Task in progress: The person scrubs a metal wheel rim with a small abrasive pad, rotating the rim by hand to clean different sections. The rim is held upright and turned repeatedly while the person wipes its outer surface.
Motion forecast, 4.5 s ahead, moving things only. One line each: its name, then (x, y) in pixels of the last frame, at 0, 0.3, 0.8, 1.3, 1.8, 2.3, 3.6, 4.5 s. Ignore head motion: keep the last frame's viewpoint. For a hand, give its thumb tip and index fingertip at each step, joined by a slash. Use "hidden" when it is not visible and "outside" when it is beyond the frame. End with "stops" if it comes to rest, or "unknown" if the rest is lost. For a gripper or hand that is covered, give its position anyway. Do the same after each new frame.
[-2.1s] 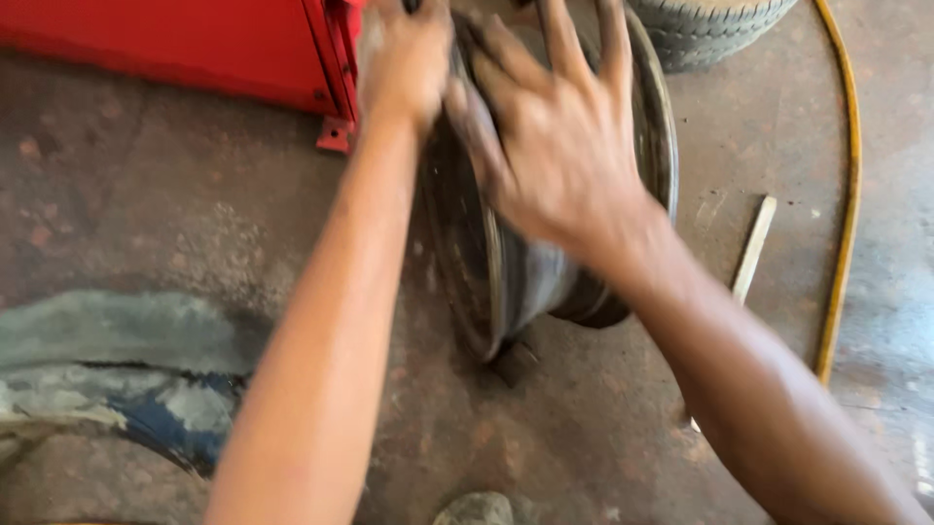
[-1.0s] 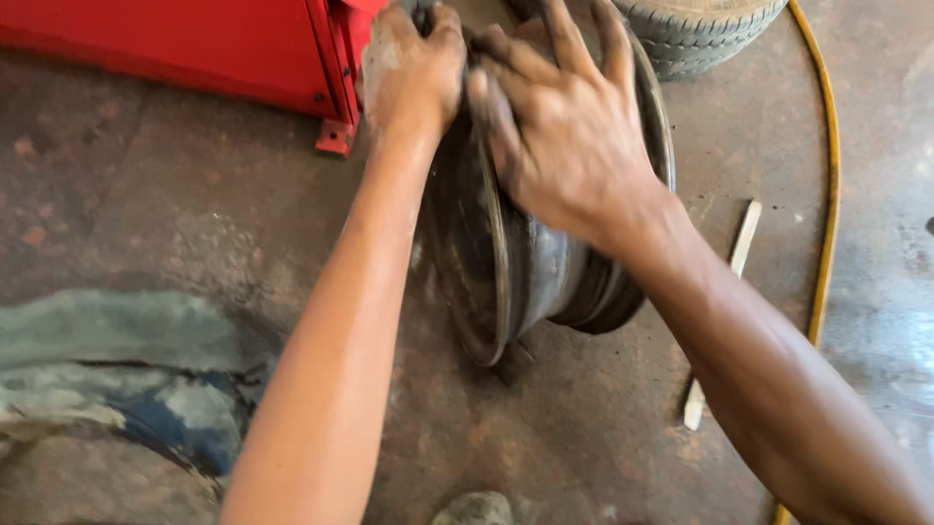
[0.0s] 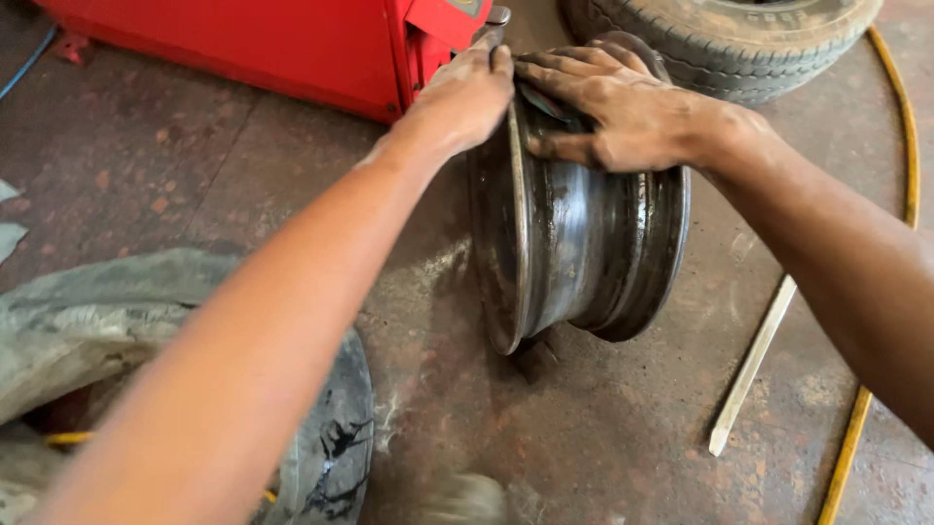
small abrasive pad: (543, 102) (575, 138) (590, 127) hidden hidden hidden hidden hidden
left hand: (508, 42)/(492, 23) (491, 37)/(479, 30) (498, 15)/(489, 16) (503, 14)/outside (506, 38)/(490, 19) (503, 39)/(487, 21) (519, 58)/(510, 26) (510, 54)/(503, 24)
right hand: (537, 136)/(526, 53) (567, 138)/(544, 72) (583, 141)/(540, 78) (592, 171)/(545, 114) (585, 128)/(542, 80) (579, 140)/(542, 89) (587, 153)/(553, 104) (592, 158)/(553, 108)

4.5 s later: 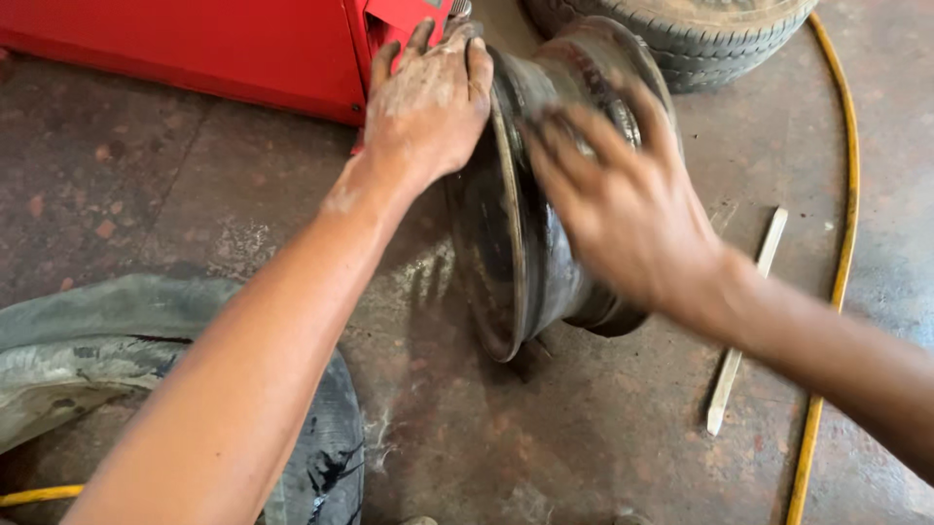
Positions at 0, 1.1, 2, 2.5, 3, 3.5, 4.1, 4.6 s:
metal wheel rim: (560, 193) (564, 194) (565, 175) (554, 170) (561, 171) (557, 180) (554, 177) (563, 170)
left hand: (474, 59)/(466, 28) (479, 49)/(469, 27) (485, 33)/(465, 3) (474, 23)/outside (468, 33)/(454, 4) (468, 40)/(450, 5) (472, 37)/(462, 11) (475, 52)/(459, 12)
right hand: (565, 162)/(521, 113) (559, 155)/(523, 101) (560, 184)/(541, 153) (553, 205)/(527, 161) (550, 179)/(524, 138) (543, 145)/(513, 93) (549, 170)/(518, 125) (565, 160)/(519, 116)

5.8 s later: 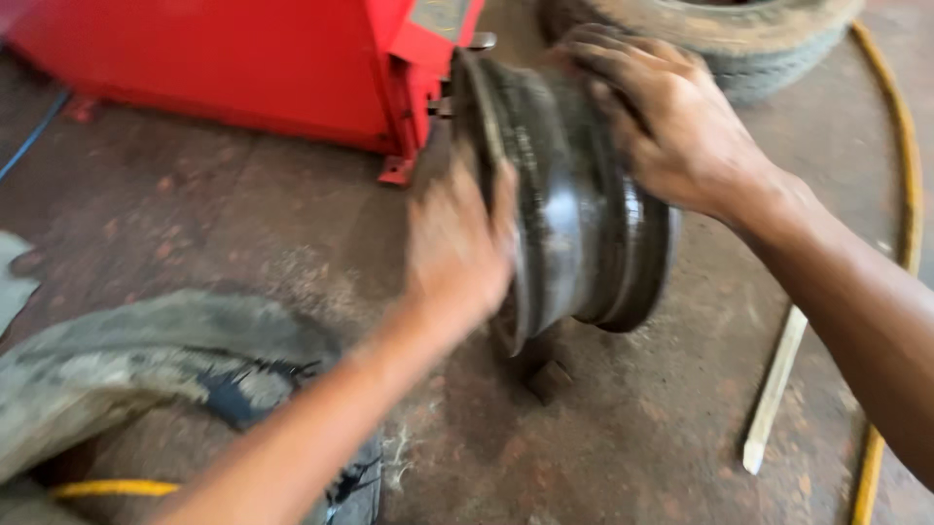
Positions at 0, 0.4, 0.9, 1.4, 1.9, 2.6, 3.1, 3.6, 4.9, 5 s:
metal wheel rim: (569, 193) (559, 199) (557, 209) (553, 190) (542, 198) (551, 193) (545, 196) (543, 188) (552, 208) (559, 206)
small abrasive pad: hidden hidden (536, 215) (509, 178) (507, 167) (514, 194) (501, 134) (513, 167) (510, 130) (520, 138)
left hand: (494, 215)/(491, 157) (523, 290)/(525, 310) (473, 115)/(450, 114) (469, 84)/(457, 50) (469, 82)/(454, 44) (473, 81)/(450, 41) (474, 92)/(452, 44) (468, 95)/(452, 48) (469, 106)/(454, 57) (466, 105)/(453, 60)
right hand: (592, 101)/(569, 57) (607, 151)/(582, 96) (546, 221)/(507, 153) (544, 192)/(507, 148) (536, 167)/(498, 129) (539, 178)/(510, 140) (539, 147)/(509, 113) (535, 139)/(501, 113) (537, 146)/(502, 106) (527, 149)/(502, 104)

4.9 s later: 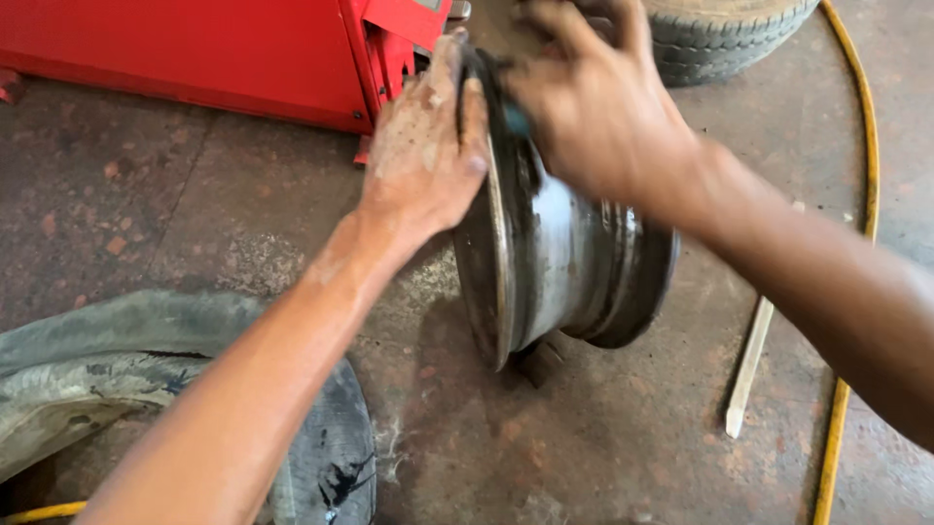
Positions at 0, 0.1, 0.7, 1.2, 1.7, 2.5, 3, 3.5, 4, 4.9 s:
metal wheel rim: (566, 204) (575, 202) (589, 185) (588, 187) (596, 192) (583, 197) (580, 203) (559, 205) (567, 210) (567, 227)
small abrasive pad: (517, 118) (530, 128) (534, 206) (550, 238) (543, 238) (533, 238) (525, 150) (505, 240) (501, 124) (507, 88)
left hand: (470, 93)/(449, 35) (467, 92)/(447, 38) (461, 71)/(442, 33) (466, 28)/(439, 4) (459, 19)/outside (453, 29)/(445, 24) (448, 53)/(438, 60) (441, 77)/(443, 46) (454, 97)/(449, 73) (457, 96)/(453, 63)
right hand: (547, 136)/(507, 91) (537, 140)/(509, 89) (561, 252)/(553, 194) (559, 274)/(556, 205) (521, 162)/(530, 110) (545, 261)/(545, 225) (519, 159)/(526, 150) (492, 177)/(503, 187) (486, 100)/(500, 106) (490, 103)/(505, 93)

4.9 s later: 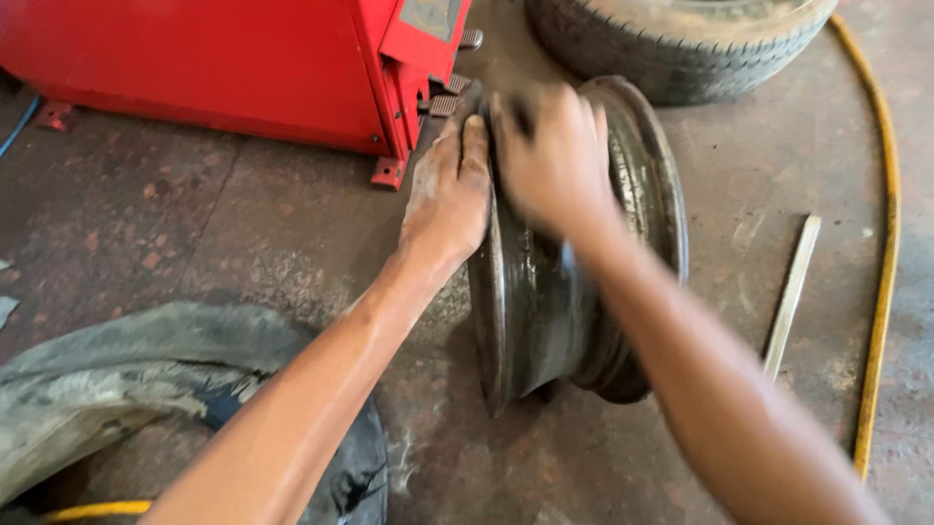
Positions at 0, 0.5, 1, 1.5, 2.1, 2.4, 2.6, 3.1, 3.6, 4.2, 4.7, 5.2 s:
metal wheel rim: (576, 248) (584, 242) (567, 223) (588, 238) (551, 243) (553, 239) (567, 223) (558, 220) (560, 224) (553, 218) stops
small abrasive pad: (518, 117) (507, 84) (522, 172) (659, 324) (592, 136) (578, 197) (546, 297) (536, 285) (508, 107) (525, 254) (503, 122) (518, 137)
left hand: (471, 123)/(468, 91) (485, 144)/(478, 97) (467, 86)/(450, 77) (536, 320)/(471, 254) (523, 314)/(503, 316) (457, 173)/(425, 133) (465, 120)/(443, 77) (445, 97)/(431, 68) (455, 115)/(437, 81) (437, 97)/(421, 68) (446, 118)/(443, 82) (443, 111)/(435, 72)
right hand: (502, 131)/(517, 120) (499, 97)/(518, 95) (514, 185)/(517, 177) (663, 306)/(666, 288) (580, 135)/(599, 94) (565, 159)/(575, 143) (518, 275)/(521, 257) (508, 247)/(512, 228) (484, 113)/(500, 106) (493, 213)/(506, 203) (485, 133)/(497, 123) (498, 147)/(520, 134)

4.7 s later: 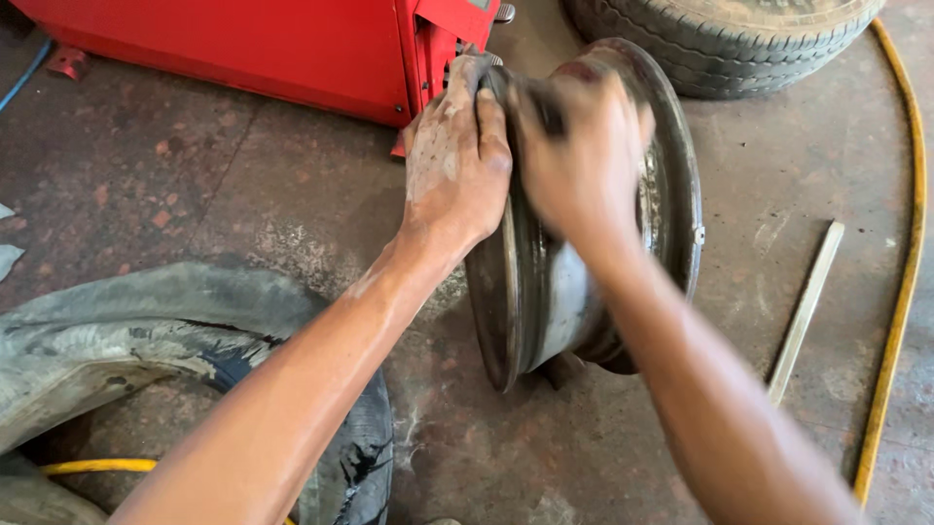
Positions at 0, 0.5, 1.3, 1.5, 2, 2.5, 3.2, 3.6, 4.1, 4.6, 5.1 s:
small abrasive pad: (544, 111) (560, 127) (571, 198) (544, 92) (563, 201) (564, 224) (566, 211) (551, 248) (544, 103) (556, 212) (537, 195)
left hand: (486, 101)/(484, 64) (484, 94)/(477, 53) (497, 120)/(484, 66) (501, 124)/(477, 69) (497, 94)/(467, 46) (486, 105)/(465, 52) (492, 122)/(478, 62) (486, 122)/(476, 67) (487, 140)/(479, 83) (481, 111)/(471, 54) (477, 110)/(474, 64)
right hand: (525, 121)/(536, 111) (539, 135)/(562, 124) (540, 160)/(561, 149) (527, 101)/(543, 93) (545, 197)/(562, 183) (537, 180)/(545, 165) (539, 175)/(556, 159) (534, 194)/(540, 177) (520, 112)/(533, 96) (526, 193)/(544, 165) (519, 226)/(525, 167)

